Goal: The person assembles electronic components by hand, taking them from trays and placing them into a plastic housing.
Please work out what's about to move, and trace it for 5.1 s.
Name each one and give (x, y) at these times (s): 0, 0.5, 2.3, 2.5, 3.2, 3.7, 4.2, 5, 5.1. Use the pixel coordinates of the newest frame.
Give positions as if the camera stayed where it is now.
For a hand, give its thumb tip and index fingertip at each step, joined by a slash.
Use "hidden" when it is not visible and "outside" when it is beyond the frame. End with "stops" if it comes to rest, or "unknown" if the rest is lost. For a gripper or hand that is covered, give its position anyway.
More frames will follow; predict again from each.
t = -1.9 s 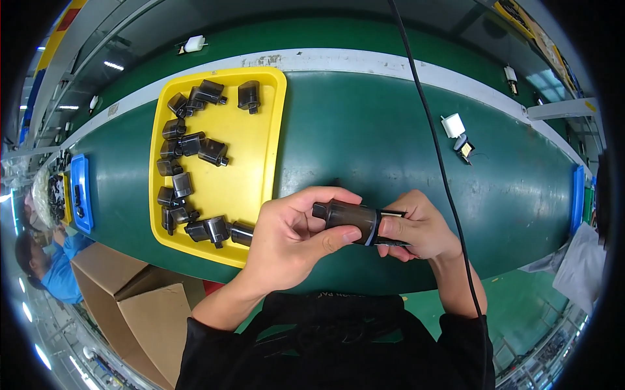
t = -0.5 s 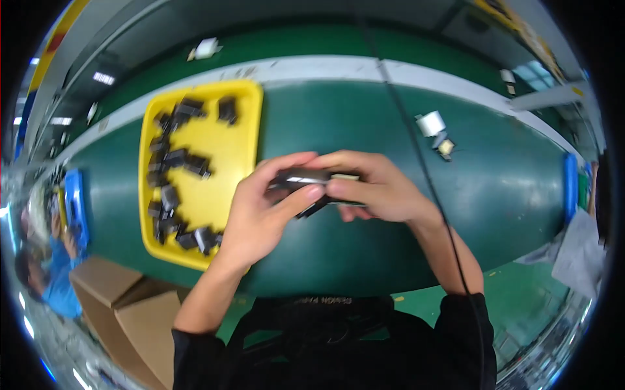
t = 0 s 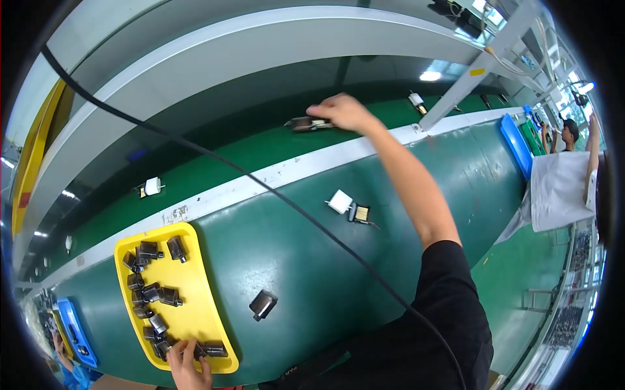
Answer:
dark translucent plastic housing: (302, 124) (335, 188) stops
white electronic core with battery: (321, 123) (342, 189) stops
dark translucent plastic housing: (195, 350) (175, 350) (241, 322) (249, 324) (265, 328) (277, 335) (279, 340) (256, 326) (257, 327)
white electronic core with battery: (417, 101) hidden (279, 316) (285, 317) (280, 305) (297, 312) (294, 313) (289, 314) (289, 314)
left hand: (203, 356)/(192, 339) (193, 359)/(174, 340) (254, 334)/(228, 301) (261, 338)/(237, 303) (265, 332)/(247, 309) (272, 340)/(264, 322) (273, 343)/(265, 326) (266, 335)/(266, 331) (268, 332)/(267, 333)
right hand: (313, 105)/(320, 111) (424, 87)/(433, 86) (269, 331)/(266, 309) (273, 342)/(275, 310) (282, 327)/(265, 291) (286, 317)/(276, 304) (295, 334)/(276, 308) (277, 323)/(290, 325) (275, 323)/(287, 326)

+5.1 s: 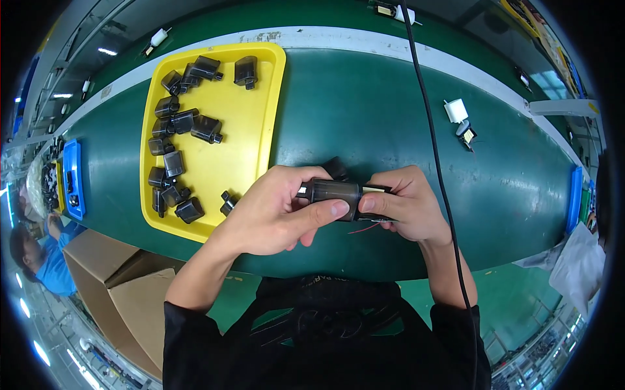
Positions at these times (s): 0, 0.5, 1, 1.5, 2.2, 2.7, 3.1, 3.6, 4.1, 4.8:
dark translucent plastic housing: (332, 197) (332, 200) (337, 194) (344, 216) (342, 212) (345, 210) (347, 215) (332, 219) (331, 131) outside
white electronic core with battery: (373, 197) (372, 201) (379, 196) (387, 218) (390, 214) (392, 211) (392, 217) (370, 227) (375, 133) (476, 17)
left hand: (343, 210)/(333, 212) (343, 213)/(337, 207) (345, 209)/(354, 183) (351, 231)/(350, 202) (355, 244)/(353, 203) (362, 233)/(351, 210) (363, 233)/(355, 214) (348, 209)/(345, 216) (326, 154)/(312, 120) (184, 198)/(181, 193)
right hand: (354, 201)/(361, 213) (356, 205)/(358, 217) (363, 212)/(373, 206) (375, 236)/(389, 213) (378, 236)/(382, 214) (379, 225)/(385, 217) (374, 233)/(380, 224) (351, 221)/(358, 235) (354, 147)/(354, 145) (453, 41)/(457, 33)

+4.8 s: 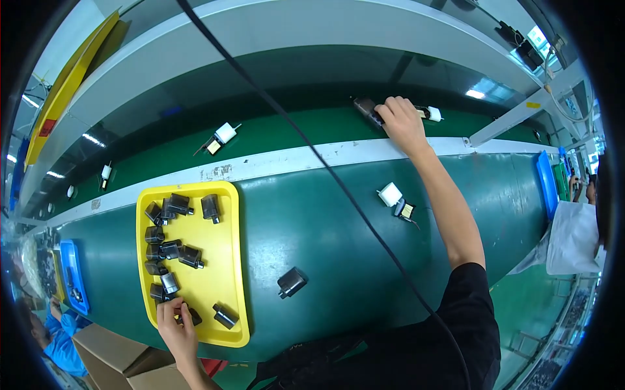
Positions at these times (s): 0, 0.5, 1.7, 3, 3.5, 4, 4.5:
dark translucent plastic housing: (366, 107) (379, 134) stops
white electronic core with battery: (379, 121) (390, 146) stops
dark translucent plastic housing: (173, 303) (173, 307) (223, 275) (287, 295) (317, 312) (326, 321) (294, 291)
white electronic core with battery: (430, 114) (430, 113) (262, 322) (291, 317) (298, 305) (305, 303) (311, 301)
left hand: (183, 307)/(180, 304) (181, 312)/(167, 300) (214, 286)/(221, 268) (285, 314)/(266, 281) (300, 325)/(297, 307) (302, 332)/(303, 315) (294, 313)/(285, 276)
right hand: (382, 118)/(384, 110) (431, 101)/(440, 108) (277, 325)/(272, 299) (292, 321)/(298, 283) (306, 309)/(303, 284) (308, 320)/(310, 295) (315, 302)/(317, 295)

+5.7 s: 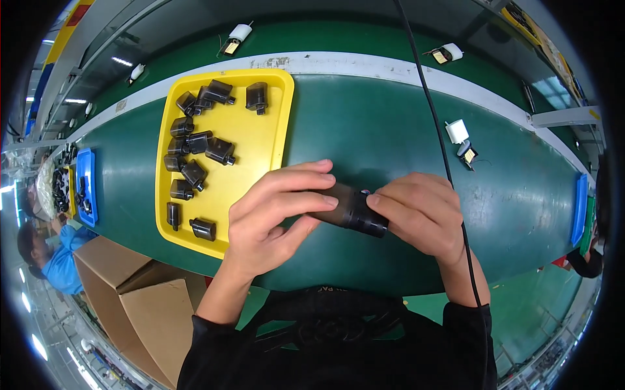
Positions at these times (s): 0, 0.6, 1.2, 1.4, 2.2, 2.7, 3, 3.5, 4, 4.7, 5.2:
dark translucent plastic housing: (337, 207) (390, 38) stops
white electronic core with battery: (372, 216) (408, 49) stops
dark translucent plastic housing: (203, 229) (203, 229) (202, 222) (188, 219) (292, 200) (310, 205) (328, 213) (337, 224) (358, 240) (359, 243) (330, 214)
white electronic core with battery: (447, 54) (447, 54) (516, 76) (485, 225) (344, 210) (347, 215) (360, 224) (366, 217) (360, 217) (363, 215) (365, 214)
left hand: (325, 214)/(330, 201) (191, 223)/(179, 209) (215, 225)/(196, 208) (180, 221)/(179, 204) (289, 208)/(287, 173) (311, 220)/(303, 176) (326, 230)/(319, 182) (346, 244)/(337, 203) (356, 252)/(357, 225) (352, 254)/(362, 224) (335, 224)/(334, 183)
right hand: (378, 211)/(374, 192) (431, 48)/(427, 34) (526, 67)/(519, 63) (491, 224)/(483, 206) (346, 222)/(350, 192) (345, 222)/(349, 199) (346, 242)/(349, 197) (353, 237)/(349, 197) (351, 232)/(345, 198) (351, 231)/(344, 199) (361, 234)/(362, 214)

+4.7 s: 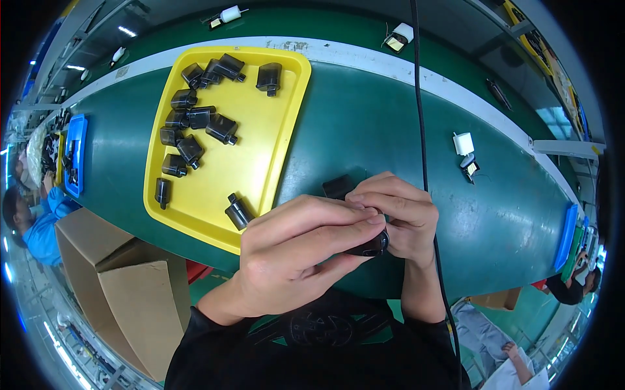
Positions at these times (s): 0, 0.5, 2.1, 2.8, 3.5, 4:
dark translucent plastic housing: (372, 242) (339, 207) hidden (541, 129) stops
white electronic core with battery: (387, 213) (388, 213) hidden (523, 107) stops
dark translucent plastic housing: (238, 213) (238, 213) (233, 215) (236, 182) (327, 189) (350, 208)
white electronic core with battery: (399, 36) (399, 36) (399, 36) (403, 289) (374, 208) (380, 225)
left hand: (357, 252)/(376, 223) (343, 219)/(347, 176) (238, 220)/(226, 201) (213, 181)/(230, 154) (311, 197)/(316, 152) (342, 231)/(343, 175)
right hand: (354, 227)/(353, 193) (364, 232)/(366, 211) (474, 57)/(488, 71) (421, 306)/(415, 281) (357, 221)/(374, 192) (351, 242)/(369, 186)

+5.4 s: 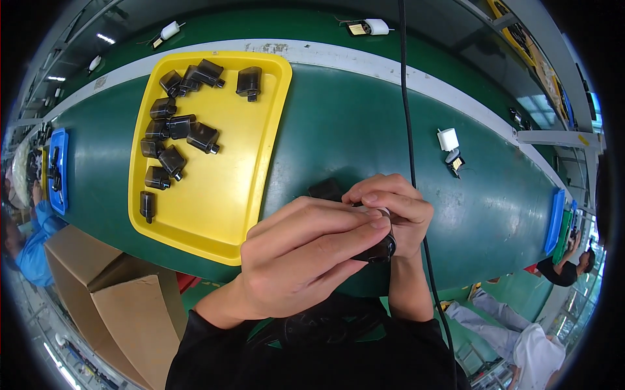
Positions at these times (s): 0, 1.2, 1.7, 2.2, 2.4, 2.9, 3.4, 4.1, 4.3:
dark translucent plastic housing: (377, 244) (293, 180) (431, 75) hidden hidden hidden hidden hidden hidden
white electronic core with battery: (385, 214) (335, 192) (455, 85) (481, 94) (481, 94) hidden hidden hidden hidden
dark translucent plastic housing: (172, 161) (172, 161) (172, 161) (178, 167) (188, 166) (249, 185) (275, 177) (303, 198) (319, 208)
white electronic core with battery: (371, 27) (371, 27) (371, 27) (432, 46) (446, 38) (396, 279) (341, 197) (347, 213) (355, 223)
left hand: (364, 251)/(377, 225) (302, 191)/(299, 156) (201, 168)/(184, 139) (184, 178)/(176, 155) (174, 179)/(171, 156) (209, 196)/(220, 162) (267, 197)/(261, 150) (297, 212)/(286, 164) (313, 232)/(304, 181)
right hand: (359, 239)/(360, 197) (310, 192)/(323, 201) (441, 80)/(445, 82) (431, 45)/(445, 63) (439, 36)/(442, 40) (396, 293)/(391, 273) (330, 213)/(337, 178) (330, 223)/(341, 191) (330, 235)/(342, 185)

